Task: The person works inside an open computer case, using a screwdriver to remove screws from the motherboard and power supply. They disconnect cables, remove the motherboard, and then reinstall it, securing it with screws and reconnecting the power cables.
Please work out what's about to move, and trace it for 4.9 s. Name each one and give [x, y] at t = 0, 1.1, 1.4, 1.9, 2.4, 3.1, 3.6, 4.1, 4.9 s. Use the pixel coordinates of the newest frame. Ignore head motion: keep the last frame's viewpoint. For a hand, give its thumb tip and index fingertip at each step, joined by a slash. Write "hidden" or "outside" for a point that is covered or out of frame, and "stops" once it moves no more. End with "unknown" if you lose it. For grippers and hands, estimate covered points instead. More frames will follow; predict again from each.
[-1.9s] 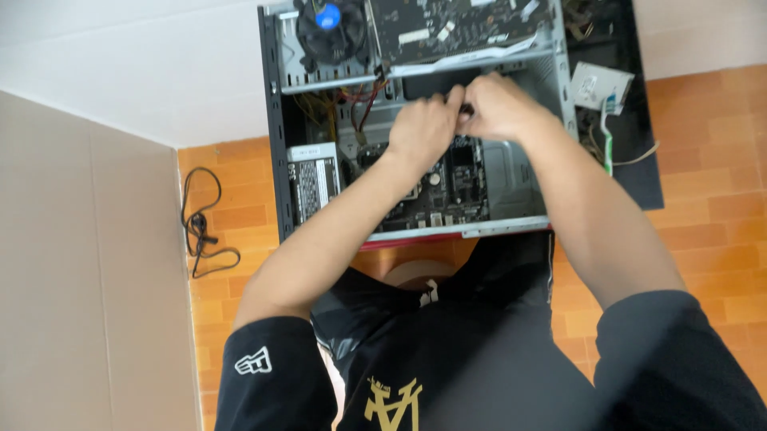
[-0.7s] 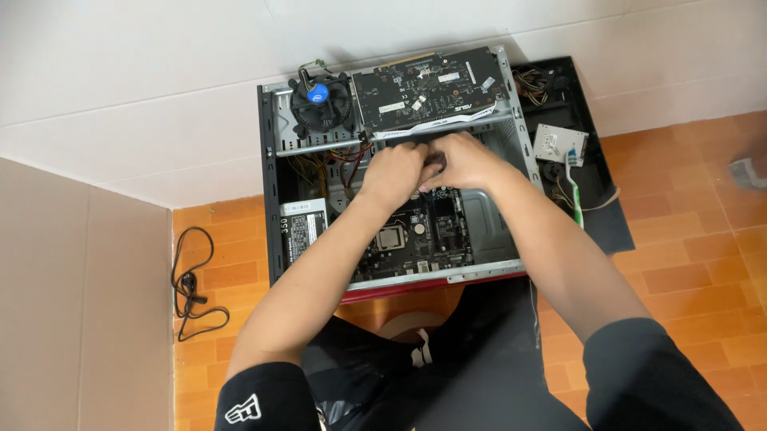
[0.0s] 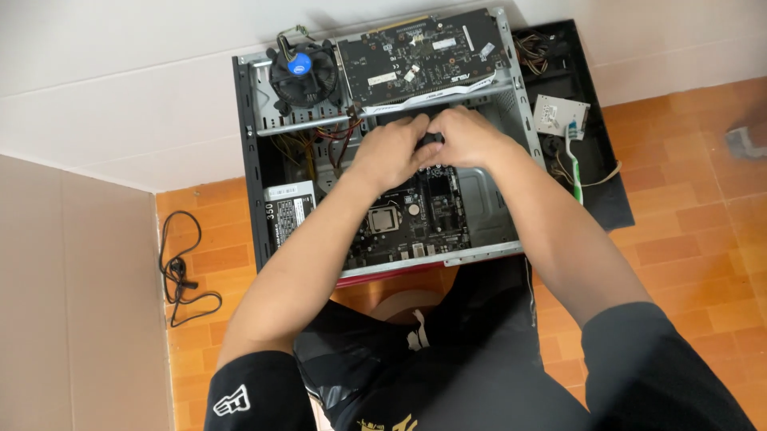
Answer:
black-handled screwdriver: [429, 141] [427, 145] [426, 150] [422, 145] [425, 142] [424, 144] [429, 141] [432, 157] [428, 157]
left hand: [438, 145]/[421, 143] [424, 159]/[418, 140] [426, 164]/[427, 146] [426, 163]/[425, 143] [425, 152]/[426, 138] [425, 154]/[421, 145] [402, 154]/[405, 153] [398, 150]/[398, 146] [406, 158]/[407, 149]
right hand: [420, 168]/[431, 155] [426, 169]/[428, 153] [425, 169]/[426, 150] [425, 166]/[430, 149] [423, 165]/[430, 150] [424, 164]/[429, 149] [421, 150]/[426, 141] [429, 130]/[446, 126] [423, 136]/[436, 131]

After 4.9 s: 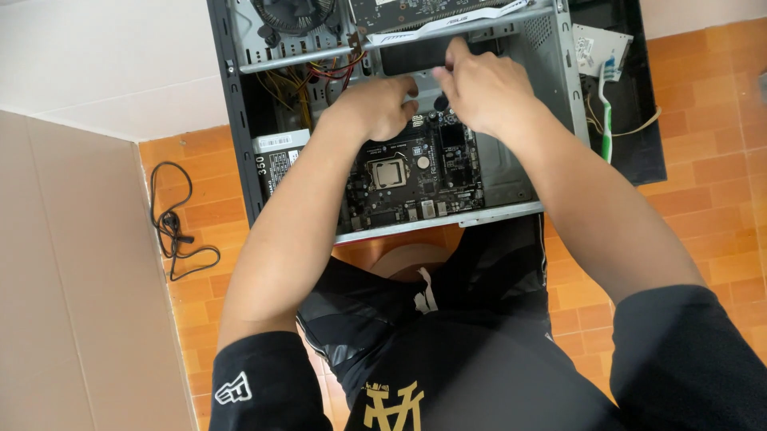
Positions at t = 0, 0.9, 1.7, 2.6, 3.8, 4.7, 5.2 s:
left hand: [416, 104]/[417, 91] [421, 119]/[423, 121] [417, 121]/[419, 116] [421, 121]/[423, 114] [426, 119]/[427, 116] [421, 119]/[431, 116] [430, 118]/[418, 110]
right hand: [438, 75]/[453, 69] [452, 103]/[460, 70] [438, 104]/[458, 71] [450, 76]/[465, 67] [450, 79]/[450, 73] [449, 73]/[467, 77] [452, 77]/[452, 76]

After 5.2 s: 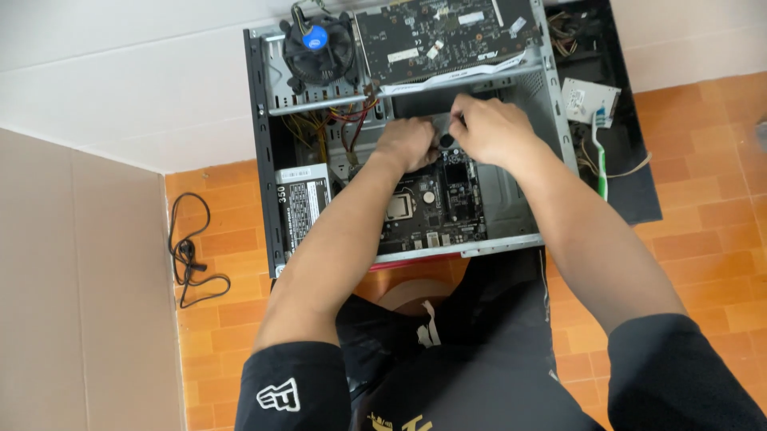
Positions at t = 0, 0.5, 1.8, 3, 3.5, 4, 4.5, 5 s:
black-handled screwdriver: [448, 139] [457, 125] [468, 133] [469, 134] [468, 148] [706, 136] outside outside
left hand: [434, 156]/[424, 149] [430, 152]/[430, 150] [429, 146]/[428, 147] [248, 95]/[257, 99] [264, 53]/[268, 47] [566, 103]/[581, 105] [634, 177]/[635, 182] [635, 181]/[641, 178]
right hand: [452, 121]/[453, 120] [466, 107]/[466, 115] [474, 109]/[480, 111] [475, 110]/[480, 117] [467, 110]/[478, 123] [759, 114]/[753, 126] outside outside

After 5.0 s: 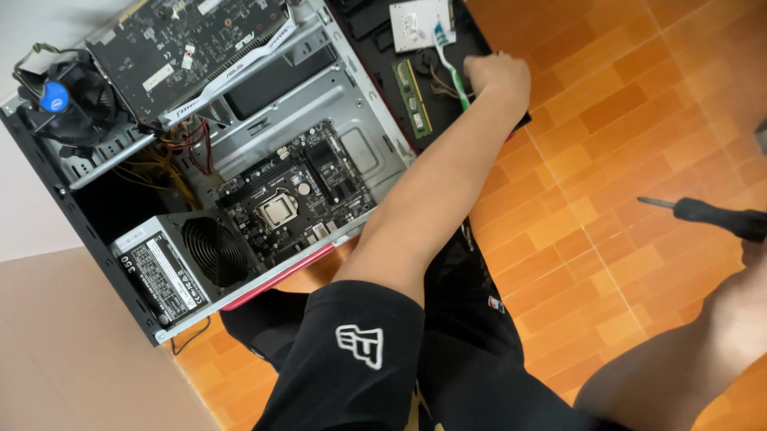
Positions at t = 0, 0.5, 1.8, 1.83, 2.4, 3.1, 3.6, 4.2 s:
black-handled screwdriver: [713, 215] [500, 139] [188, 188] [188, 188] [192, 192] [171, 190] [153, 200] hidden
bundle of colored power supply cables: [174, 150] [174, 150] [167, 161] [166, 161] [162, 161] [115, 185] [115, 185] [152, 176]
left hand: [502, 90]/[510, 82] [382, 50]/[341, 80] [142, 179]/[162, 203] [141, 179]/[163, 202] [141, 175]/[164, 196] [134, 194]/[155, 214] [161, 211]/[153, 197] [164, 180]/[163, 182]
right hand: outside/[744, 227] [503, 135]/[511, 128] [187, 201]/[180, 185] [188, 202]/[181, 186] [191, 204]/[184, 189] [181, 202]/[181, 191] [173, 215]/[164, 196] [219, 192]/[225, 194]

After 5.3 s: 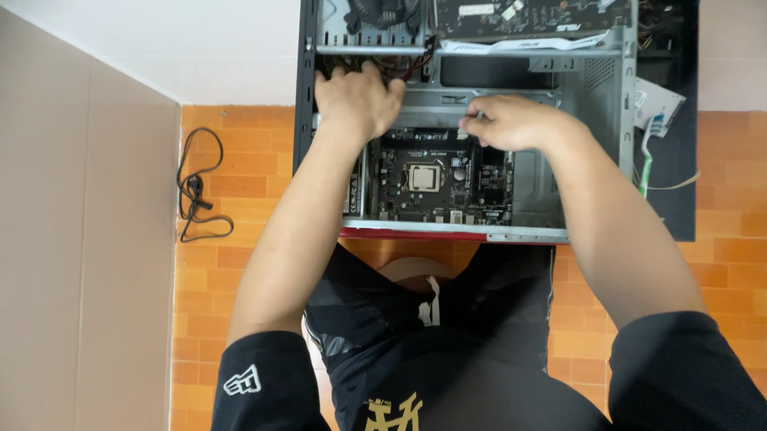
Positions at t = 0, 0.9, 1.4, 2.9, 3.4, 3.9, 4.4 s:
left hand: [399, 76]/[370, 75] [395, 84]/[377, 72] [387, 80]/[368, 68] [388, 96]/[371, 71] [391, 90]/[373, 80] [400, 110]/[376, 73] [397, 103]/[385, 86]

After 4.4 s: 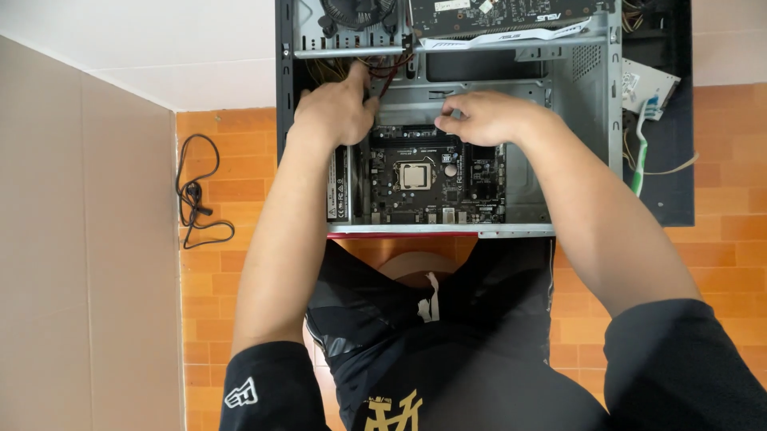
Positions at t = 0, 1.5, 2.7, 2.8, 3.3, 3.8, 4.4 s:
left hand: [378, 104]/[366, 87] [373, 106]/[362, 84] [374, 110]/[361, 95] [376, 105]/[360, 93] [379, 105]/[364, 91] [378, 100]/[359, 90] [386, 110]/[356, 102]

